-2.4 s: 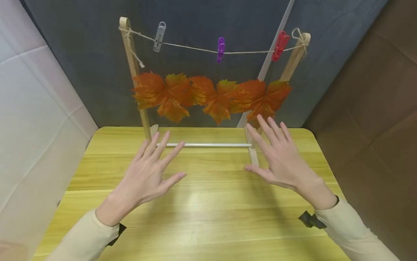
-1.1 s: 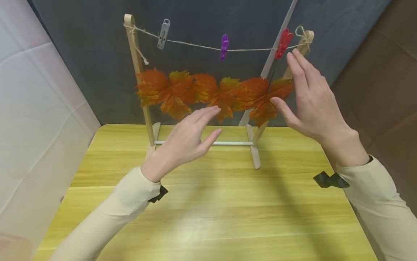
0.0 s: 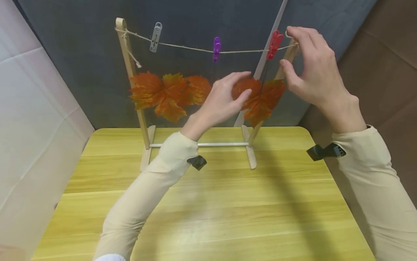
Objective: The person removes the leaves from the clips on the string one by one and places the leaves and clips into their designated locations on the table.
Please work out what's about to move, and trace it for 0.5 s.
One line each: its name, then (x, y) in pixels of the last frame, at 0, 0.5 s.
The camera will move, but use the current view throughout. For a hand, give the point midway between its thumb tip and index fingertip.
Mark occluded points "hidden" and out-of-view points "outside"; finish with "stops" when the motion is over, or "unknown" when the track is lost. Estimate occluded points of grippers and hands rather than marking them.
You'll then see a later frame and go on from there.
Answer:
left hand: (241, 84) (250, 73)
right hand: (275, 47) (271, 39)

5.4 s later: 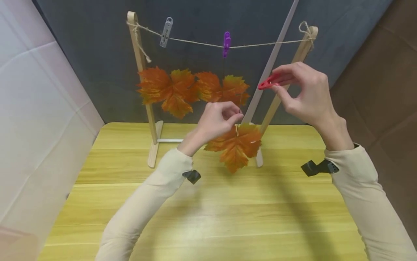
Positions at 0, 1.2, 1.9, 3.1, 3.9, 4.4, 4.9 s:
red plastic clip: (268, 83) (265, 119) (264, 136) (279, 158) (282, 167) stops
orange maple leaf: (236, 144) (189, 166) (156, 183) (124, 197) (127, 192) (129, 189) (129, 188)
left hand: (232, 117) (183, 137) (149, 148) (116, 162) (120, 162) (121, 160) (120, 157)
right hand: (263, 81) (263, 118) (263, 136) (274, 158) (278, 167) (278, 166) (282, 163)

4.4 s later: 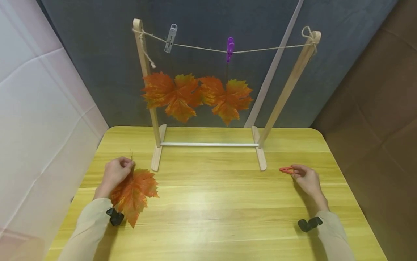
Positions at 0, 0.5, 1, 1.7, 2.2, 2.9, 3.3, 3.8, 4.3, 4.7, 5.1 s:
left hand: (125, 163) (125, 160) (122, 154) (134, 143) (144, 134) (159, 122) (169, 115) (182, 105) (191, 93) (203, 84) (212, 77)
right hand: (282, 169) (286, 166) (286, 149) (288, 126) (285, 111) (267, 93) (254, 83) (240, 70) (231, 55) (224, 49) (220, 44)

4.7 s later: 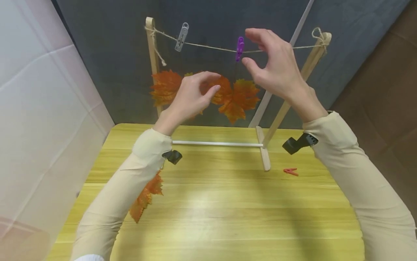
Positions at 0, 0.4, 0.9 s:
left hand: (212, 83) (221, 76) (227, 77)

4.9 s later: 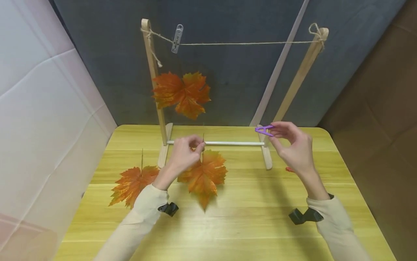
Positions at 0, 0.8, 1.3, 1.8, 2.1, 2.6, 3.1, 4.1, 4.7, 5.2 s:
purple plastic clip: (265, 130) (278, 160) (283, 174) (286, 180) (289, 181) (295, 181) stops
orange maple leaf: (205, 175) (190, 186) stops
left hand: (196, 145) (182, 158) (185, 159) (186, 161) (187, 161) (187, 161) (186, 160) (169, 147) (156, 136) (154, 124)
right hand: (261, 132) (272, 162) (279, 175) (282, 181) (285, 182) (289, 182) (291, 182) (286, 162) (275, 143) (263, 132)

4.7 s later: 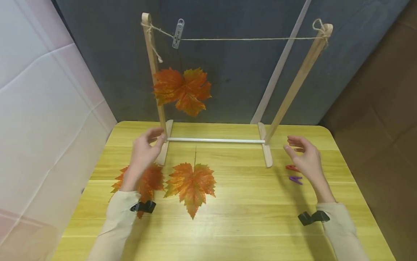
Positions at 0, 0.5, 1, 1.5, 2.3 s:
left hand: (156, 133) (154, 121) (150, 102) (150, 90) (165, 68)
right hand: (276, 142) (265, 130) (256, 108) (243, 84) (208, 48)

